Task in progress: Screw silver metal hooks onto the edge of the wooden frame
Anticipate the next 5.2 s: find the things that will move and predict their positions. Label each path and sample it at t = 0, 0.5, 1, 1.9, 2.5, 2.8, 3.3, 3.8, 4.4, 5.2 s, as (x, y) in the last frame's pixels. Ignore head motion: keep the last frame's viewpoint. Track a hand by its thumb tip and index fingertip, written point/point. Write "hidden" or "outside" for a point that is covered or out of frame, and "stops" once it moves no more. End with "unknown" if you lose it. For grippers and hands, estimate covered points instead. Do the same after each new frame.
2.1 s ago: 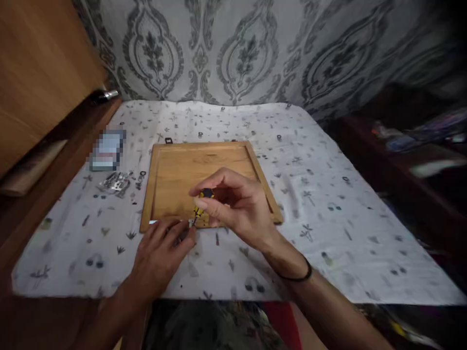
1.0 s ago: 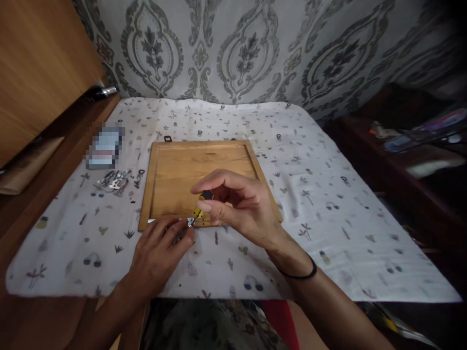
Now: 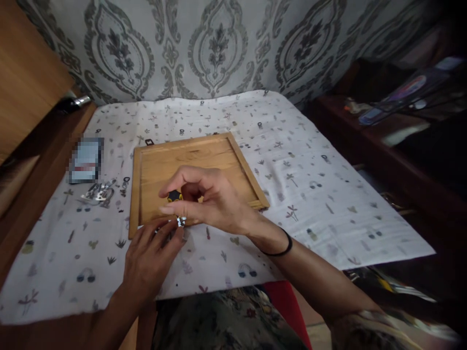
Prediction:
yellow and black screwdriver: (175, 202) (176, 202) (178, 203) (180, 203) (178, 204) (175, 206) (177, 209) (179, 206) (184, 192) (181, 198)
right hand: (152, 213)/(168, 203) (154, 215)/(169, 204) (154, 225)/(171, 203) (160, 217)/(166, 206) (156, 224)/(176, 208) (162, 222)/(173, 217) (161, 230)/(182, 219) (160, 230)/(188, 215) (170, 201)/(186, 201) (166, 215)/(182, 202)

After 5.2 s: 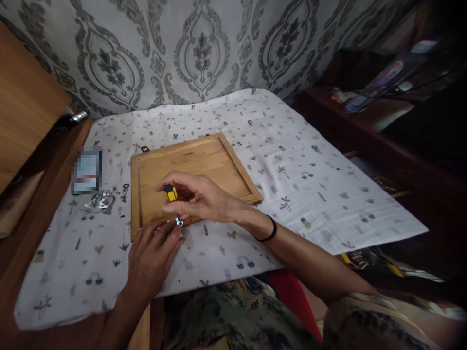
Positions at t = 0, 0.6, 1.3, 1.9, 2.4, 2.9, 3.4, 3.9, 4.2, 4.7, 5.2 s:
yellow and black screwdriver: (172, 197) (171, 196) (169, 202) (171, 204) (169, 209) (166, 203) (167, 201) (170, 205) (175, 202) (187, 206) (180, 205)
left hand: (179, 236)/(181, 227) (179, 237)/(181, 227) (160, 225)/(159, 215) (171, 196)/(167, 197) (173, 199)/(168, 198) (174, 193)/(173, 197) (169, 170)/(164, 196) (154, 159)/(155, 201) (168, 163)/(174, 185) (200, 181)/(179, 216) (179, 163)/(183, 183)
right hand: (158, 212)/(174, 201) (156, 209)/(177, 203) (153, 215)/(179, 207) (166, 223)/(172, 213) (186, 223)/(180, 220) (187, 224)/(183, 220) stops

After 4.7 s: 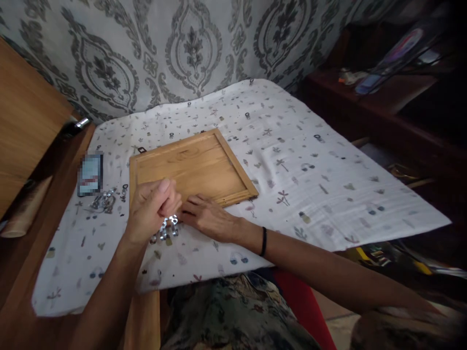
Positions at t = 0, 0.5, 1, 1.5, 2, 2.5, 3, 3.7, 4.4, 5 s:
yellow and black screwdriver: (165, 202) (157, 201) (153, 207) (151, 206) (147, 205) (145, 203) (148, 203) (135, 208) (128, 210) (138, 204)
left hand: (173, 177)/(161, 213) (151, 162)/(162, 181) (144, 163)/(152, 189) (146, 164)/(157, 188) (138, 166)/(151, 188) (146, 162)/(152, 180) (157, 176)/(159, 191) (133, 170)/(151, 192) (122, 179)/(144, 198) (146, 180)/(154, 198)

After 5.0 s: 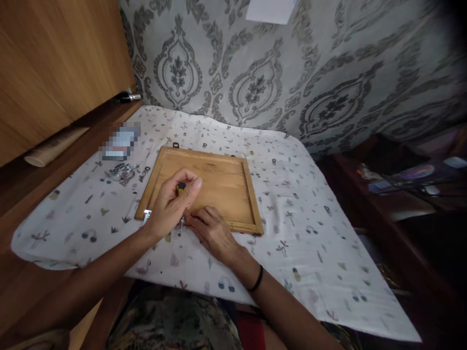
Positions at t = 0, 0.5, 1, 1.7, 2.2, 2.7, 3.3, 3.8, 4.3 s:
yellow and black screwdriver: (181, 193) (181, 191) hidden hidden (193, 202) (195, 204) (197, 205) (199, 205) (201, 202)
left hand: (202, 177)/(193, 194) (198, 174)/(186, 202) (217, 187)/(188, 206) (217, 174)/(203, 203) (200, 172)/(189, 203) (202, 177)/(189, 206) (201, 175)/(193, 206) (209, 178)/(207, 194) (215, 178)/(209, 195)

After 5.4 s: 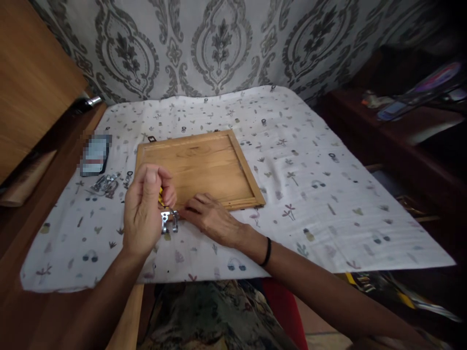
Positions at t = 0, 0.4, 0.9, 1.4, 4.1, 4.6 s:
left hand: (154, 164)/(169, 181) (173, 168)/(173, 185) (169, 169)/(170, 182) (174, 170)/(175, 183) (171, 168)/(177, 176) (165, 166)/(171, 185)

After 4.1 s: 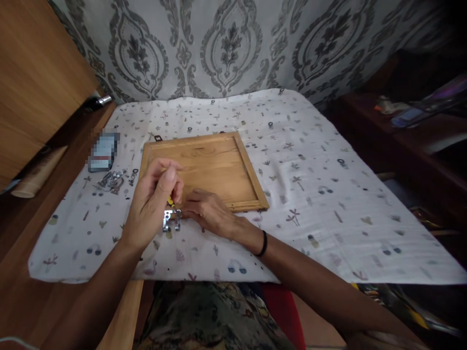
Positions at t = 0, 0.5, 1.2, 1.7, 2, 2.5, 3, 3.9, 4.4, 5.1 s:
yellow and black screwdriver: (170, 200) (166, 198) (163, 203) (152, 201) (152, 201) (156, 201) (167, 199) stops
left hand: (176, 167)/(181, 174) (170, 164)/(176, 183) (160, 166)/(172, 183) (141, 159)/(159, 185) (140, 160)/(158, 187) (148, 165)/(165, 189) (177, 177)/(183, 188) (161, 161)/(169, 175) (175, 164)/(183, 182) (171, 159)/(177, 178)

